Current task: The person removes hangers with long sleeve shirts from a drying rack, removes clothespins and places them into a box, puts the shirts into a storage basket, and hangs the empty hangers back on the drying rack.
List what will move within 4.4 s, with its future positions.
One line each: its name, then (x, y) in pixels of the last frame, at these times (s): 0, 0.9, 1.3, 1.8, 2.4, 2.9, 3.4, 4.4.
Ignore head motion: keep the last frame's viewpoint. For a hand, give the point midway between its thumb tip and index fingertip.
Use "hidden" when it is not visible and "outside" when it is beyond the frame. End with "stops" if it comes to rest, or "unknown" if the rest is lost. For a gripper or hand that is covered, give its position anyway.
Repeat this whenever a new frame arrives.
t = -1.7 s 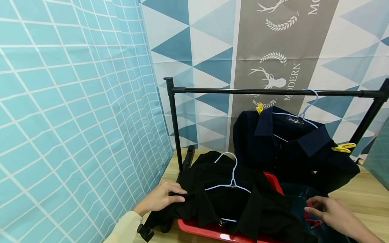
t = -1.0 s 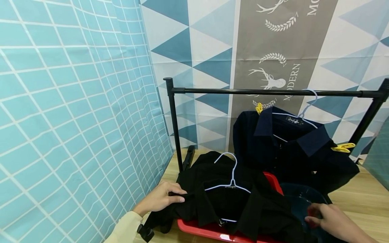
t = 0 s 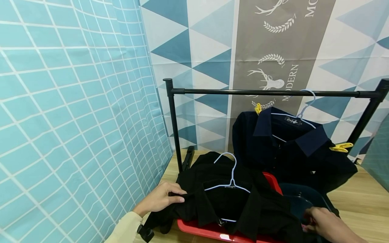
black long sleeve shirt: (234, 199) (233, 198) (232, 194) (231, 192) (229, 190) (227, 189) (227, 188) (228, 184)
light blue wire hanger: (232, 185) (231, 182) (218, 178) (211, 175) (203, 177) (202, 173) stops
left hand: (183, 199) (184, 196) (192, 189) (200, 182) (187, 178) stops
right hand: (301, 226) (285, 215) (275, 204) (266, 198) (278, 196) (265, 199) (261, 197) (265, 180)

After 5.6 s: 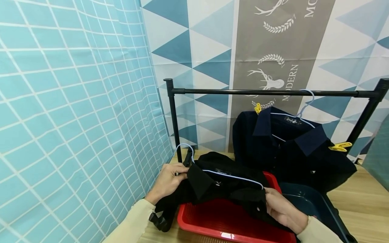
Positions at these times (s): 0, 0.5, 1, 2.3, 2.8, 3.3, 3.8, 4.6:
black long sleeve shirt: (224, 182) (223, 186) (225, 188) (230, 193) stops
light blue wire hanger: (202, 170) (206, 172) (209, 173) (236, 170) (248, 169) (257, 168) (264, 159) (276, 151)
left hand: (187, 175) (189, 176) (191, 175) (191, 182) (190, 182) (188, 185) (187, 193) (182, 196)

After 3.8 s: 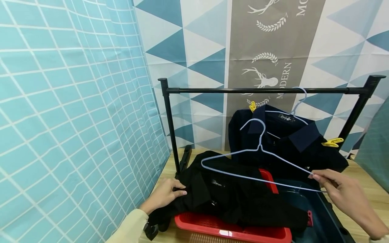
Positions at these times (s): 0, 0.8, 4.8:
light blue wire hanger: (260, 157) (271, 148) hidden
right hand: (315, 177) (327, 174) unknown

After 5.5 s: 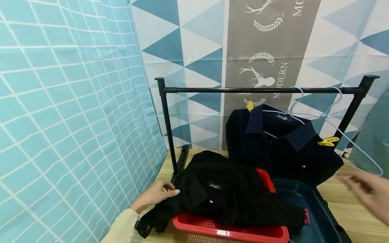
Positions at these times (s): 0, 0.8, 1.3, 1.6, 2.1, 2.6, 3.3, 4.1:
left hand: (173, 193) (175, 187) (201, 196) (198, 206) (187, 167) (187, 168) (186, 153) (196, 184)
right hand: (330, 180) (281, 205) (247, 210) (246, 220) (248, 169) (247, 170) (250, 160) (261, 188)

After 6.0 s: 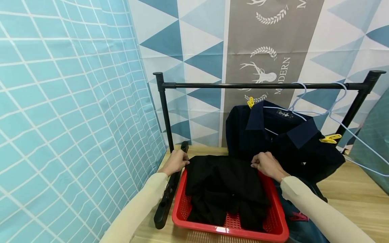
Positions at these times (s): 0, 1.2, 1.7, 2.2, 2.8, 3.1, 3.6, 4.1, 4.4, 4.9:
black long sleeve shirt: (226, 189) (230, 197) (228, 200) stops
left hand: (186, 163) (190, 212) (188, 219) (191, 216) (183, 189) (177, 190) (176, 197) stops
right hand: (250, 165) (267, 215) (256, 216) (256, 221) (262, 213) (266, 209) (267, 208) (270, 204) (274, 191) (309, 160)

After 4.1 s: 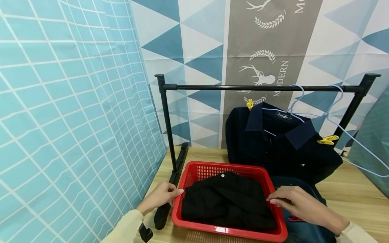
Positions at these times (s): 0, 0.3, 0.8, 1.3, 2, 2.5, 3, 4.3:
navy long sleeve shirt: (280, 144) (280, 144) (280, 144) (280, 144) (278, 144) (272, 144) (266, 136) (248, 128)
light blue wire hanger: (290, 111) (290, 111) (290, 111) (290, 111) (288, 111) (280, 111) (277, 97) (269, 72)
right hand: (269, 204) (273, 191) (307, 160) (336, 155) (329, 158) (324, 153) (322, 140) (327, 120)

